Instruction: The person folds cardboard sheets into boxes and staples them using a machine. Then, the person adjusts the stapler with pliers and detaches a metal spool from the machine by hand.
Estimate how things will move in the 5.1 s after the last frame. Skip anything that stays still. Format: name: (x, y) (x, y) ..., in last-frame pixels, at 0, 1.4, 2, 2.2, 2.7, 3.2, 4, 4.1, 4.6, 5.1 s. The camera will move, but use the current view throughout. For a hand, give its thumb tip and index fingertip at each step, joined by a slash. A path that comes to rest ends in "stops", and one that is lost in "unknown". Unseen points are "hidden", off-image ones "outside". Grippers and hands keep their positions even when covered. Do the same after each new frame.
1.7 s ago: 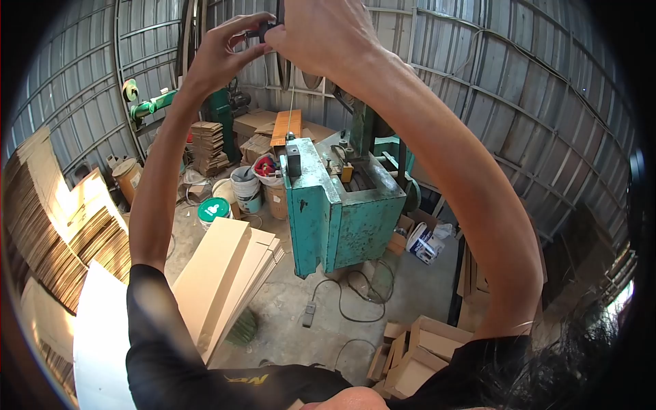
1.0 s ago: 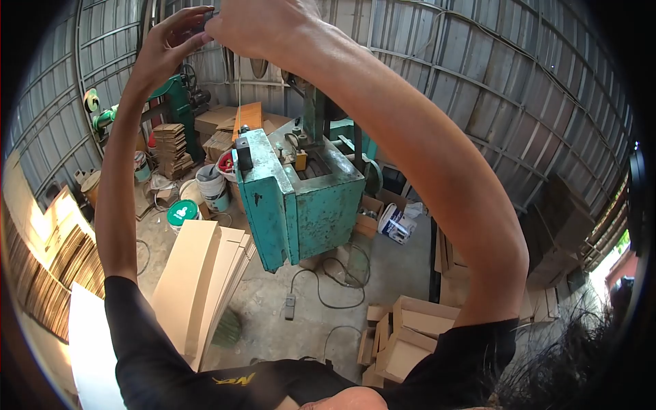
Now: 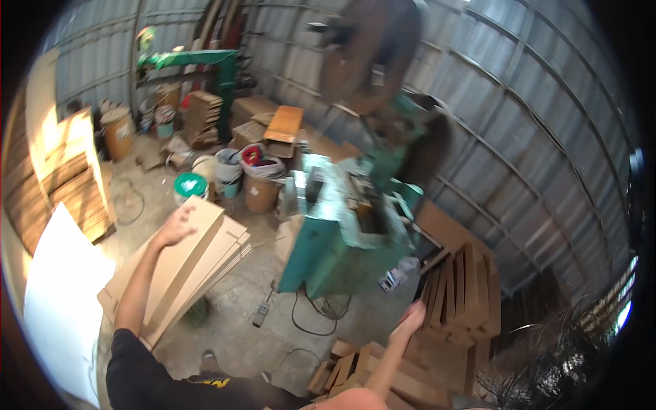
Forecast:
folded cardboard tray box: (169, 261) (140, 244) (129, 251) (129, 242) (135, 305) (145, 324) (144, 319) (142, 314) (158, 300) (252, 322)
left hand: (196, 230)/(194, 209) (134, 314)/(128, 289) (104, 262)/(113, 264) (115, 257)/(124, 257) (92, 297)/(105, 293) (124, 259)/(125, 270) (169, 277)/(164, 290) (175, 278)/(170, 290) (190, 279)/(186, 290) (244, 280)/(236, 293)
right hand: (420, 305)/(414, 308) (147, 296)/(147, 302) (165, 325)/(162, 323) (170, 334)/(172, 332) (113, 295)/(124, 298) (144, 307)/(156, 314) (179, 310)/(188, 315) (179, 307)/(188, 312) (201, 309)/(206, 315) (264, 307)/(268, 314)

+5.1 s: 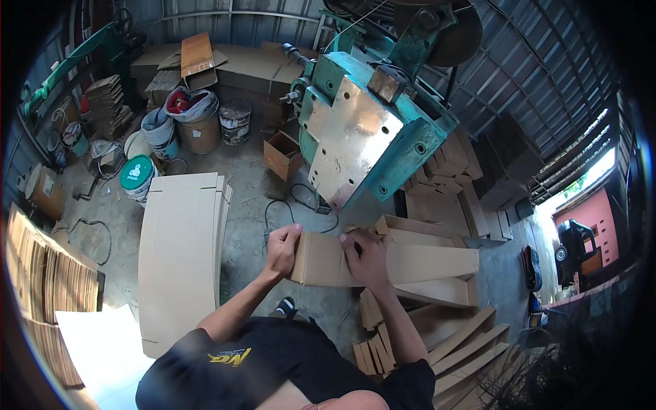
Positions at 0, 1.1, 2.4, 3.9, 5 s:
folded cardboard tray box: (381, 261) (394, 234) (387, 222) (380, 257) (147, 378)
left hand: (298, 226)/(296, 243) (307, 192)/(316, 207) (304, 170)/(315, 181) (266, 207)/(274, 224) (156, 396)/(154, 399)
right hand: (343, 239)/(346, 243) (358, 201)/(357, 204) (359, 189)/(361, 185) (345, 236)/(359, 239) outside

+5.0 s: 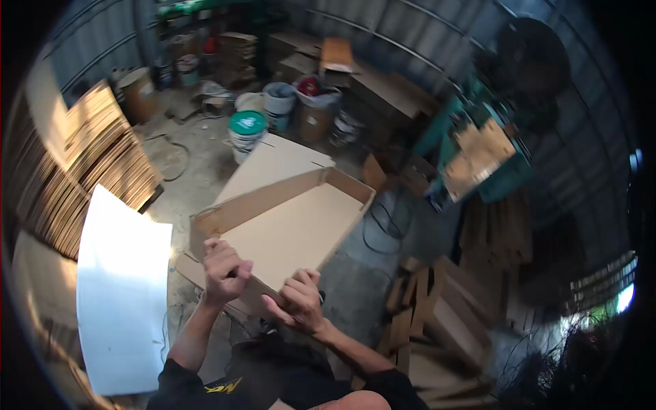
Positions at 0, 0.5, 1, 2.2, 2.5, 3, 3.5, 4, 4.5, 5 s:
folded cardboard tray box: (282, 231) (404, 331) outside outside outside outside outside outside hidden hidden
left hand: (250, 264)/(239, 269) (315, 377)/(325, 372) unknown
right hand: (267, 299)/(283, 299) (340, 383)/(352, 383) unknown

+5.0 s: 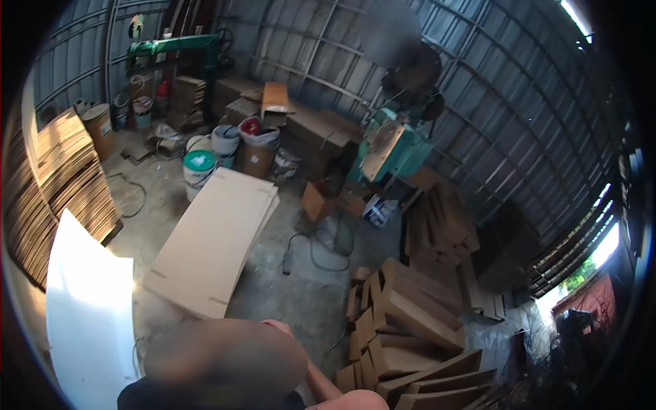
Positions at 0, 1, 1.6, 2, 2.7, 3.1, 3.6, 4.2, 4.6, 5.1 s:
slotted cardboard sheet: (213, 241) (236, 204) (237, 223) (249, 217) (275, 186) (279, 194) (301, 163) (297, 173) (298, 177) (302, 172)
left hand: (247, 336)/(248, 327) (251, 251)/(240, 233) (219, 281)/(220, 267) (235, 265)/(236, 266) (277, 193)/(276, 196) (295, 198)/(287, 200) (310, 173)/(305, 176) (312, 186)/(314, 193) (315, 190)/(316, 195) (320, 187)/(318, 192)
right hand: (261, 328)/(261, 325) (286, 252)/(285, 254) (257, 245)/(250, 242) (256, 245)/(254, 245) (348, 210)/(341, 213) (342, 216)/(343, 225) (347, 181)/(343, 196) (330, 188)/(338, 196) (333, 196)/(341, 204) (339, 192)/(344, 201)

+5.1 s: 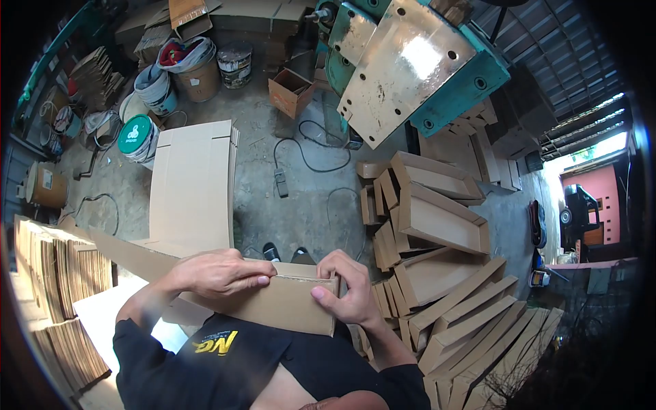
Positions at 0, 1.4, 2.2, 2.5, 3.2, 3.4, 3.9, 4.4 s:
slotted cardboard sheet: (215, 282) (253, 132) (259, 122) (236, 117) (227, 124) (225, 134) (216, 184) (230, 238)
left hand: (268, 282)/(270, 279) (293, 104)/(253, 112) (294, 96)/(255, 103) (294, 79)/(256, 89) (258, 84)/(222, 92) (253, 97)/(218, 106) (234, 164)/(202, 171) (273, 229)/(268, 215)
right hand: (313, 284)/(330, 286) (393, 132)/(393, 126) (402, 118)/(397, 114) (395, 107)/(387, 104) (369, 125)/(357, 124) (358, 146)/(347, 150) (346, 170)/(330, 184) (227, 233)/(223, 214)

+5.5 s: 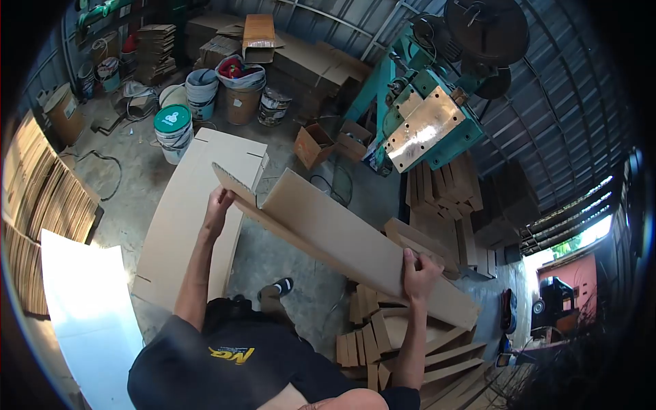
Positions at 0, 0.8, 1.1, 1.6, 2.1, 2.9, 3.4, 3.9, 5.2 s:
slotted cardboard sheet: (343, 246) (311, 277) (299, 287) (296, 287) (297, 287) (348, 248) (399, 207) (433, 213) (431, 199)
left hand: (228, 192)/(241, 191) (247, 213)/(229, 217) (264, 233)/(249, 239) (282, 267)/(267, 268) (287, 267)/(273, 267) (339, 232)/(321, 236) (367, 176)/(355, 181) (378, 173)/(365, 184) (374, 158)/(375, 172)
right hand: (408, 253)/(412, 264) (330, 273)/(338, 283) (308, 268)/(318, 280) (283, 273)/(290, 265) (292, 268)/(295, 273) (338, 232)/(347, 238) (393, 186)/(395, 196) (415, 185)/(415, 193) (413, 167)/(412, 171)

